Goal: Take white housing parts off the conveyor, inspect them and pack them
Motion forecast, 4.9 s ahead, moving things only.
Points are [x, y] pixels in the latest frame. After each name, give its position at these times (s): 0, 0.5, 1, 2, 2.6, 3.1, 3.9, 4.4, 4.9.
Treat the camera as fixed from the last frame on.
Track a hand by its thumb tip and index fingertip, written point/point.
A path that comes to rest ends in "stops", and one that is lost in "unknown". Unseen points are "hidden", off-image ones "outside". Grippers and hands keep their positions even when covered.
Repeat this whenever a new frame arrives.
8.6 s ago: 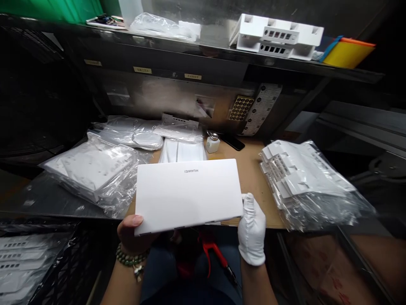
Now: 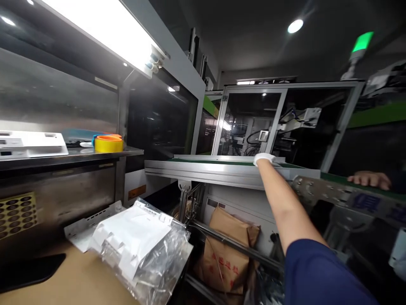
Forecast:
white plastic router housing: [244, 159] [251, 144] hidden hidden hidden hidden hidden hidden hidden
right hand: [250, 160]/[255, 158] [260, 145]/[260, 144] outside outside outside unknown

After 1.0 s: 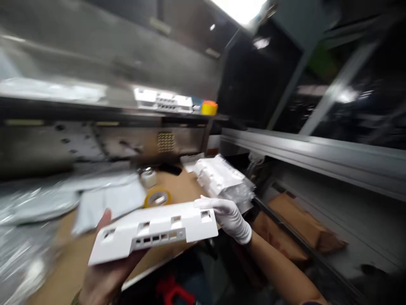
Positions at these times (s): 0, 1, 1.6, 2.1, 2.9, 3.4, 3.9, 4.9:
white plastic router housing: [154, 230] [115, 261] [110, 248] [106, 257] [127, 253] [130, 251] [110, 264] [31, 272]
right hand: [211, 213]/[205, 207] [172, 221]/[170, 218] [172, 231]/[171, 226] [170, 236]/[170, 236] [176, 227]/[176, 211] [174, 230]/[176, 225] [166, 219]/[162, 215] [149, 171]/[150, 172]

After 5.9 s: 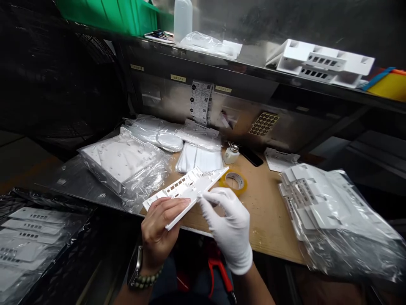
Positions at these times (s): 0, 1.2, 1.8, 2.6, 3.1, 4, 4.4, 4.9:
white plastic router housing: [189, 192] [220, 190] [200, 191] [186, 194] [184, 195] [200, 220] [195, 229] [203, 213]
left hand: [181, 210]/[189, 205] [166, 228]/[178, 187] [170, 175]/[193, 168] [149, 177]/[179, 175] [145, 187]/[169, 167] [172, 201]/[187, 185] [197, 201]/[187, 181] [171, 189]/[191, 183]
right hand: [205, 197]/[202, 194] [286, 193]/[276, 208] [229, 228]/[230, 218] [238, 215]/[237, 210] [240, 209]/[238, 205] [251, 179]/[250, 178] [203, 191]/[202, 185] [242, 167]/[248, 164]

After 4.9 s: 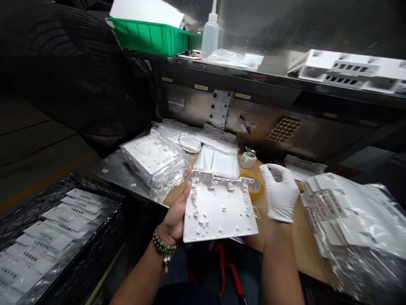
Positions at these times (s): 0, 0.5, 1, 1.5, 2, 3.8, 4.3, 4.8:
white plastic router housing: [219, 208] [213, 201] [199, 199] [187, 203] [102, 263] [192, 221] [257, 225] [288, 229]
red air blow gun: [228, 268] [228, 268] [228, 268] [228, 265] hidden [282, 196] stops
left hand: [193, 183]/[209, 180] [173, 176]/[203, 175] [165, 179]/[189, 171] [153, 185]/[177, 177] [75, 264]/[98, 255] [179, 198]/[177, 192] [228, 178]/[225, 180] [222, 170]/[216, 162]
right hand: [259, 170]/[265, 168] [254, 185]/[253, 184] [273, 189]/[271, 184] [231, 271]/[229, 268] unknown

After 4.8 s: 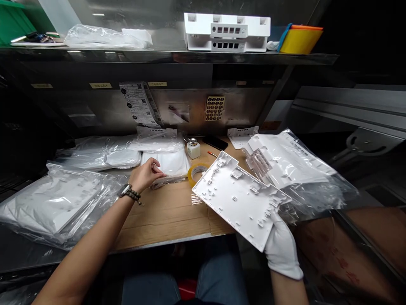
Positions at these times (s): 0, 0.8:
white plastic router housing: [241, 199] [188, 178]
left hand: [167, 174]/[159, 167] [158, 166]/[158, 172]
right hand: [268, 208]/[258, 200] [197, 188]/[201, 173]

